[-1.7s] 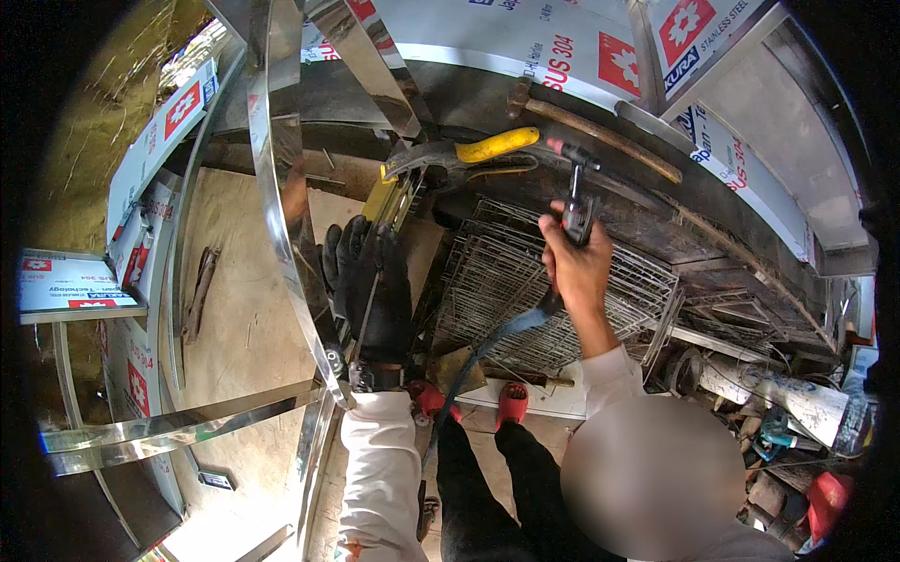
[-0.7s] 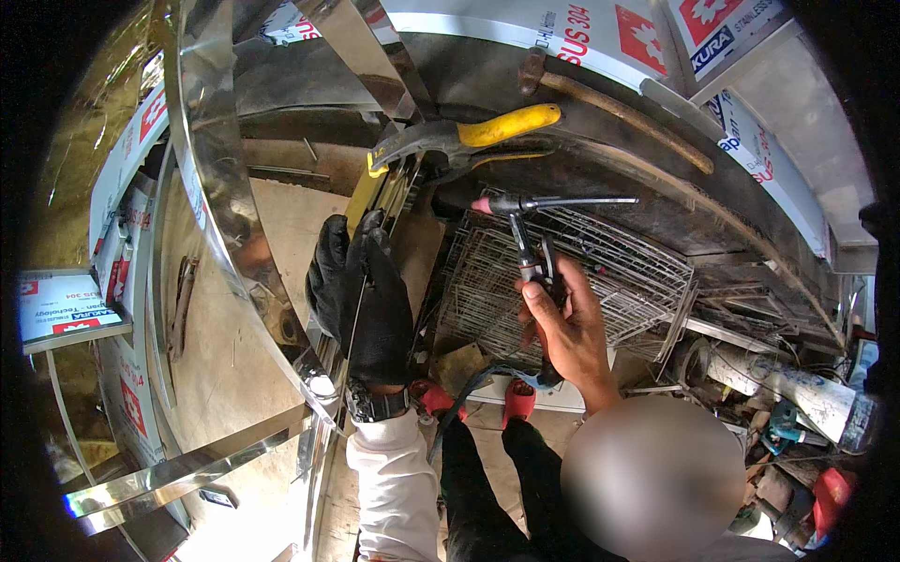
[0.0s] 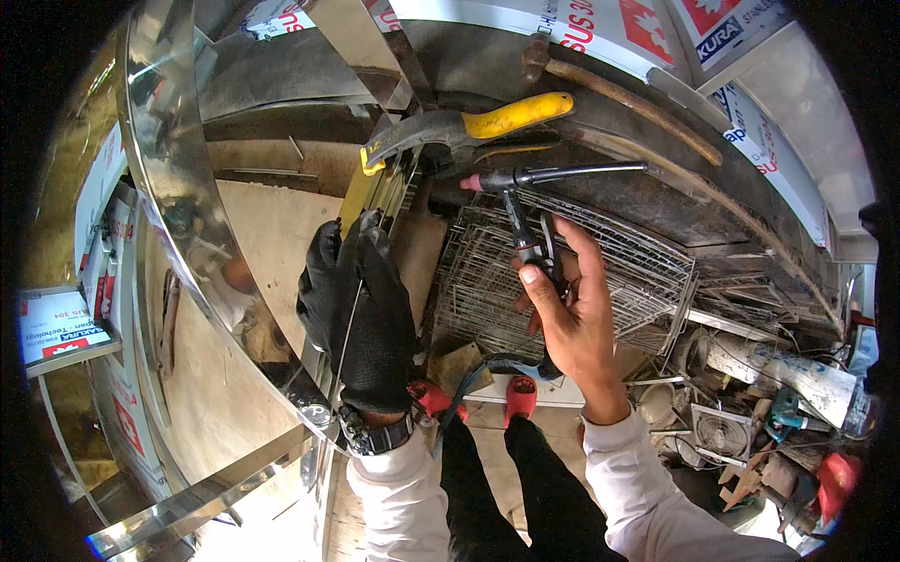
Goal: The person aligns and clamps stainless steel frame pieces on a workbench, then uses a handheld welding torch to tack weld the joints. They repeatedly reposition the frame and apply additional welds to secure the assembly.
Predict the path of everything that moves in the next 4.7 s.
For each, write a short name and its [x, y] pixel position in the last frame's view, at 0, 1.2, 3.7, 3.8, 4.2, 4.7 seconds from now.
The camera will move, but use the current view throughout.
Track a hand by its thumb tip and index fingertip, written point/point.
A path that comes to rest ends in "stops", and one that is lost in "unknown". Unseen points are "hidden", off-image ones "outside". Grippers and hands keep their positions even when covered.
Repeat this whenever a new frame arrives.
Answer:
welding torch with pink nozzle: [523, 236] [467, 215] [459, 211] [463, 213] [474, 202] [460, 206]
right hand: [522, 271]/[547, 221] [470, 244]/[495, 192] [460, 245]/[480, 181] [460, 245]/[478, 180] [469, 240]/[508, 174] [461, 235]/[487, 172]

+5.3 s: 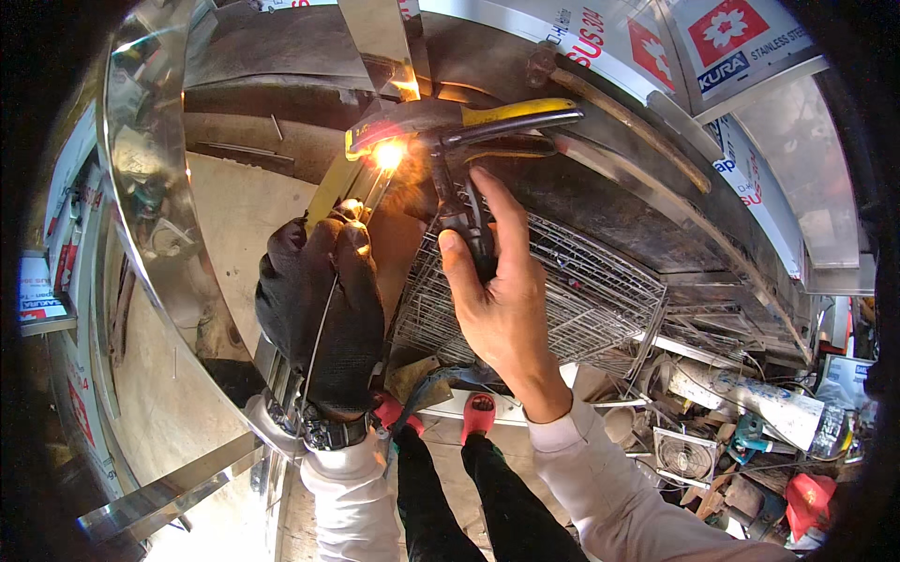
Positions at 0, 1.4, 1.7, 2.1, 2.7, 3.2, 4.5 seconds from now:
welding torch with pink nozzle: [451, 207] [527, 457] [525, 459] [512, 471] [525, 478] [530, 481] [505, 463]
left hand: [354, 237]/[341, 227] [181, 496]/[192, 485] [188, 400]/[207, 382] [256, 381]/[260, 341] [221, 349]/[256, 330] [268, 369]/[283, 341] [301, 216]/[325, 196]
right hand: [450, 238]/[487, 173] [517, 471]/[518, 458] [514, 475]/[516, 469] [506, 484]/[508, 488] [512, 489]/[514, 491] [516, 492]/[516, 495] [491, 479]/[500, 470]

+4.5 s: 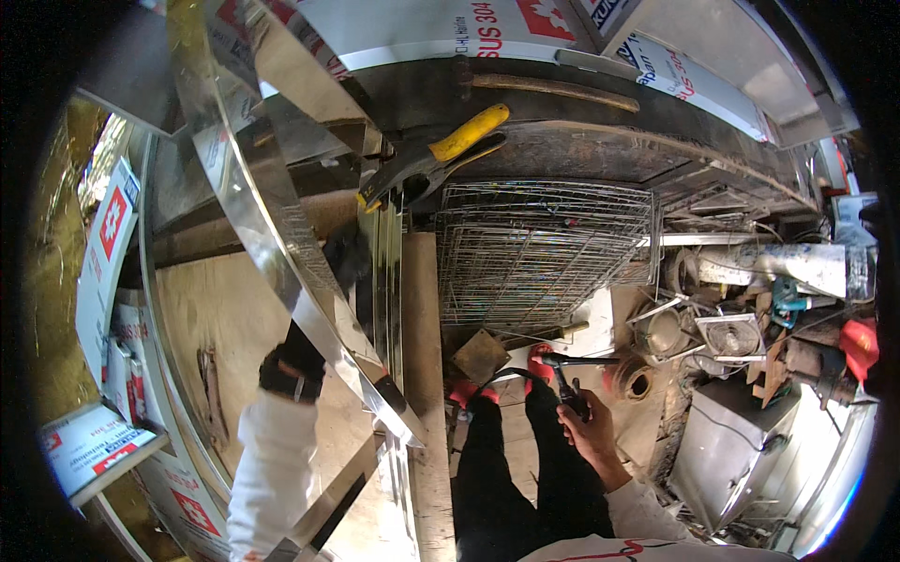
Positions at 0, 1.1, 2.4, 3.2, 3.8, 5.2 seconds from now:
welding torch with pink nozzle: [567, 391] [527, 423] [487, 545] [485, 547] [477, 483] [524, 420]
yellow and grey spring clamp: [426, 159] [426, 159] [452, 201] [317, 299] [281, 388] [281, 388]
left hand: [337, 265]/[346, 243] [377, 517]/[362, 499] [510, 521]/[524, 506] [520, 519]/[520, 511] [537, 493]/[509, 480] [417, 490]/[414, 487]
right hand: [560, 407]/[565, 399] [531, 457]/[523, 424] [494, 231]/[508, 234] [359, 276]/[322, 230] [513, 419]/[497, 402] [536, 448]/[540, 395]

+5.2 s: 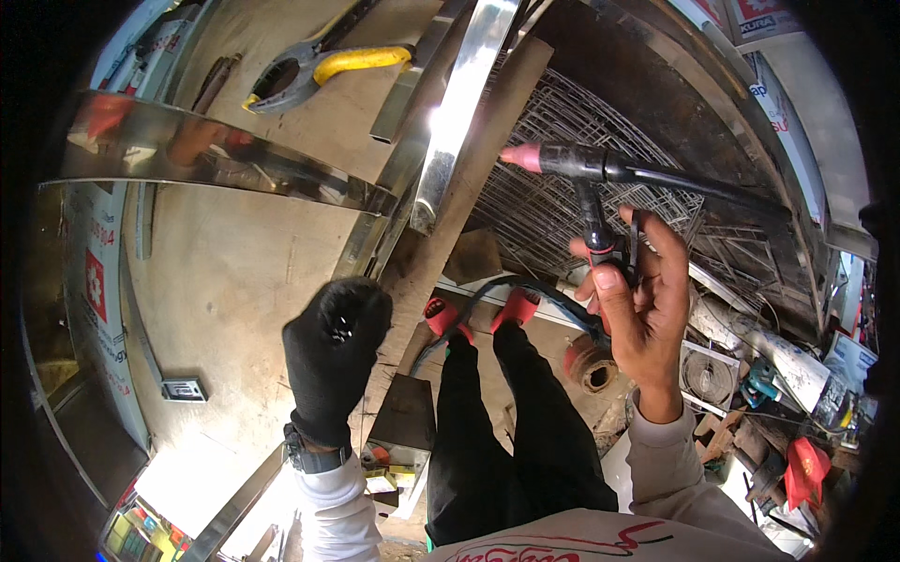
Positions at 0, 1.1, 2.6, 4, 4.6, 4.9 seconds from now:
welding torch with pink nozzle: [598, 232] [467, 237] [459, 241] [469, 257] [296, 387] [364, 366]
left hand: [380, 305]/[376, 302] [390, 280]/[386, 272] [387, 276]/[384, 271] [395, 281]/[388, 263] [357, 391]/[375, 374] [371, 400]/[391, 404]
right hand: [601, 274]/[624, 212] [465, 275]/[498, 213] [460, 278]/[487, 212] [468, 303]/[504, 237] [328, 425]/[314, 375] [256, 292]/[255, 271]

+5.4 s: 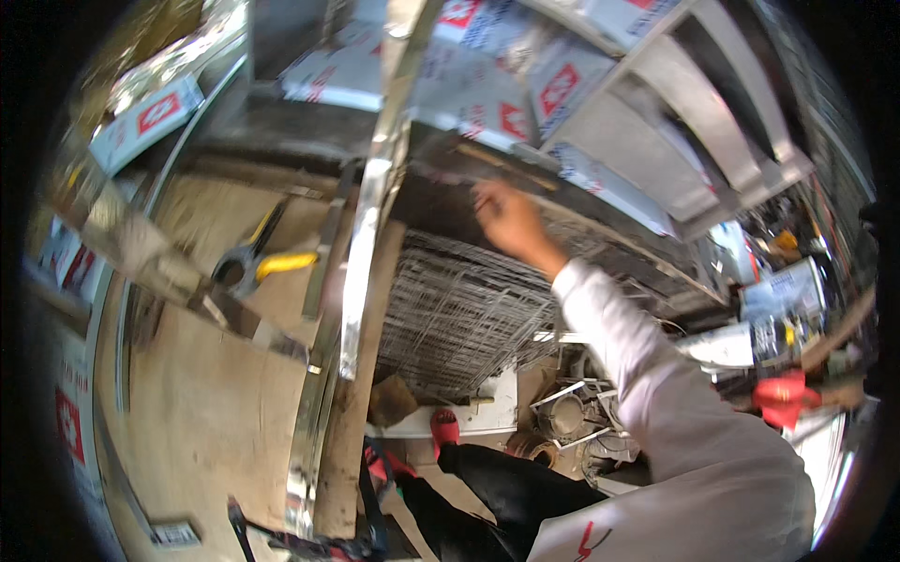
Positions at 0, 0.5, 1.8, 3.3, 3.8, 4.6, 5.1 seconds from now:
welding torch with pink nozzle: [281, 541] [246, 457] [248, 457] [225, 482] [227, 479] [377, 448] [469, 328]
wooden-handled hammer: [499, 163] [521, 189] [387, 360] [438, 190] [472, 149] [505, 152] [505, 152]
left hand: [343, 535]/[325, 522] [271, 488]/[275, 465] [277, 484]/[279, 464] [273, 493]/[256, 476] [262, 491]/[269, 477] [413, 475]/[394, 466] [356, 428]/[352, 412]
right hand: [483, 210]/[483, 199] [512, 190]/[520, 203] [421, 382]/[440, 382] [453, 202]/[464, 215] [489, 166]/[500, 166] [459, 443]/[435, 411] [475, 364]/[473, 350]

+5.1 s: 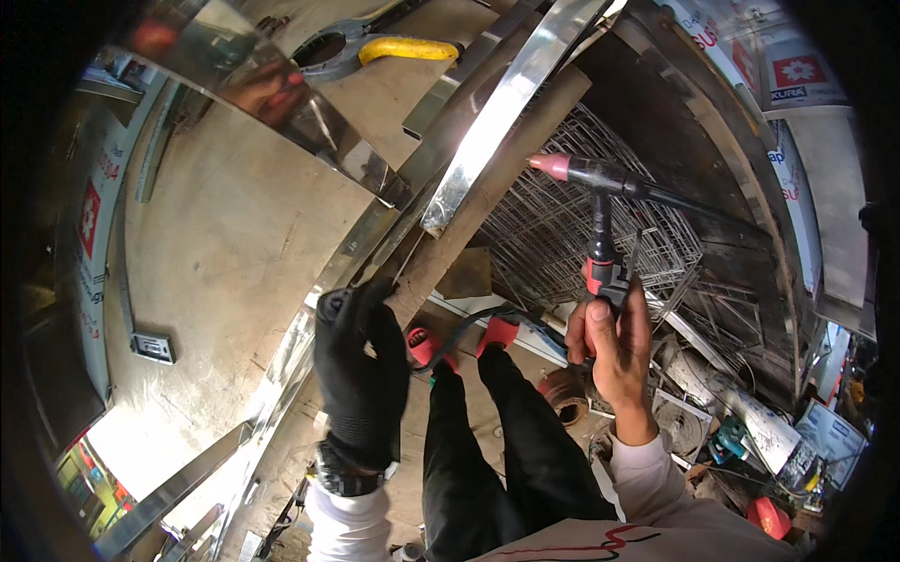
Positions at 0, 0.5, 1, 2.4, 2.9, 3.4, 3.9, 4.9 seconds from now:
welding torch with pink nozzle: [602, 250] [528, 273] [485, 260] [475, 269] [479, 267] [465, 266] [460, 264] [474, 281]
thin filler rod: [406, 261] [396, 250] [400, 252] [399, 253] [415, 252] [393, 252] [387, 252] [388, 262]
left hand: [383, 315]/[387, 291] [383, 285]/[383, 267] [393, 295]/[388, 277] [393, 290]/[388, 277] [406, 296]/[400, 283] [387, 288]/[382, 279] [382, 288]/[378, 278] [380, 297]/[374, 289]
right hand: [588, 305]/[590, 282] [511, 320]/[540, 271] [471, 312]/[522, 249] [456, 322]/[508, 258] [469, 319]/[509, 253] [455, 319]/[507, 251] [447, 319]/[496, 251] [458, 328]/[512, 270]

